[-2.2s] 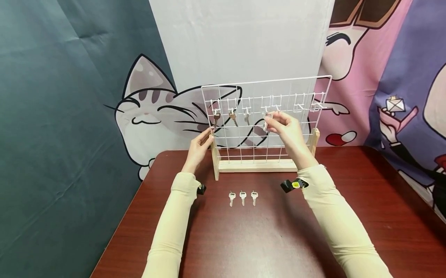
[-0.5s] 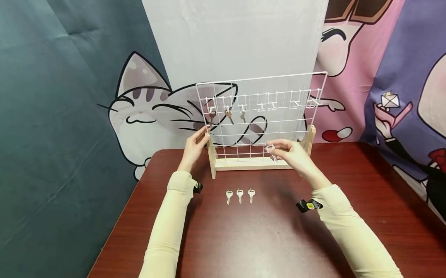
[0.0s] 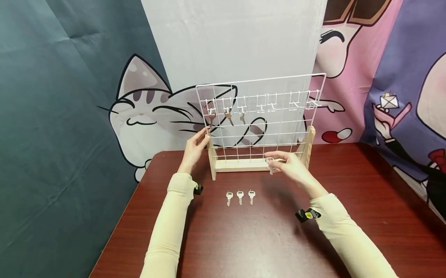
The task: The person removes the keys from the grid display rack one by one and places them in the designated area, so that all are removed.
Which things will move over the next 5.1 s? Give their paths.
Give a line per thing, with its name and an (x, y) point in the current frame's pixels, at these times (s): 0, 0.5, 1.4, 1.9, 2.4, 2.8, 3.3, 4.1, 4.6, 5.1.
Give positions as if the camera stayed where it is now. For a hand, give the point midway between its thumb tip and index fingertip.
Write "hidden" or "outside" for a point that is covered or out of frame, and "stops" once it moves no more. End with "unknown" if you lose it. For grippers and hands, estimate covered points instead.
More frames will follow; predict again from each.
silver key: (270, 164) (267, 176) (263, 193) (264, 196) stops
right hand: (266, 159) (265, 171) (260, 191) (261, 194) (260, 192) (261, 192) (261, 193) (267, 173) (257, 136) (242, 120)

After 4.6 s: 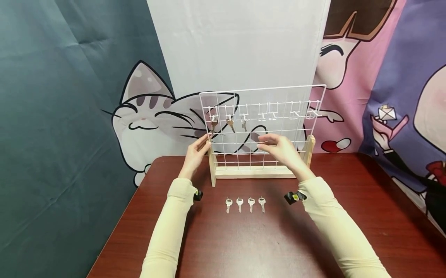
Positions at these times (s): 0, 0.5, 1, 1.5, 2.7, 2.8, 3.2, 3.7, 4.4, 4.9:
silver key: (244, 125) (244, 125) (242, 127) (246, 132) (268, 151) (270, 153) (277, 162) (279, 174) (275, 198) (275, 203)
right hand: (258, 143) (244, 126) (242, 124) (245, 124) (267, 144) (269, 146) (275, 155) (277, 169) (272, 195) (271, 200)

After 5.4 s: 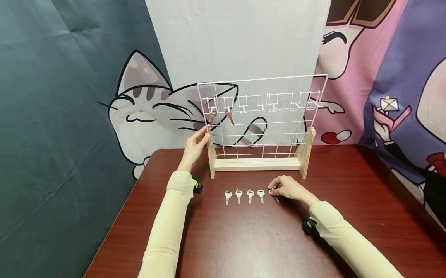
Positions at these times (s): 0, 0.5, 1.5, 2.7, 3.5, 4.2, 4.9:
right hand: (269, 193) (270, 192) (272, 192) (271, 192) (281, 181) (259, 142) (232, 117)

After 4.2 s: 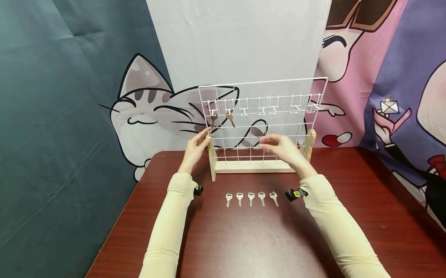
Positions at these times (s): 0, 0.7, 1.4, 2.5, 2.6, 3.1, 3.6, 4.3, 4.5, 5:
brassy silver key: (231, 118) (231, 118) (229, 122) (229, 124) (227, 123) (230, 125) (228, 128) (249, 140) (259, 141) (282, 153)
right hand: (259, 144) (233, 120) (227, 117) (228, 120) (228, 120) (226, 117) (226, 120) (248, 132) (259, 134) (281, 147)

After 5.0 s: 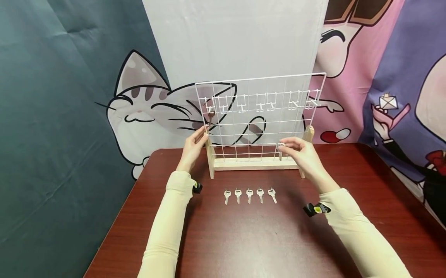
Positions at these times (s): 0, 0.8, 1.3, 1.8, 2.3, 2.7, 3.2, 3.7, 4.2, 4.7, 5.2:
brassy silver key: (280, 151) (287, 183) (285, 192) (286, 194) (285, 197) stops
right hand: (279, 144) (288, 178) (286, 188) (284, 190) (283, 192) (284, 189) (286, 191) (286, 192) (285, 191) (292, 185) (292, 159)

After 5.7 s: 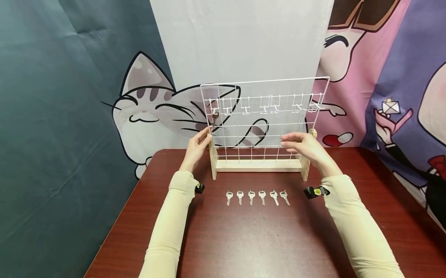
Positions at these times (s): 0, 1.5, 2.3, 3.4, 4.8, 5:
silver key: (215, 117) (215, 117) (214, 120) (213, 127) (249, 127) (259, 127)
right hand: (282, 141) (224, 121) (213, 119) (213, 121) (250, 122) (259, 122)

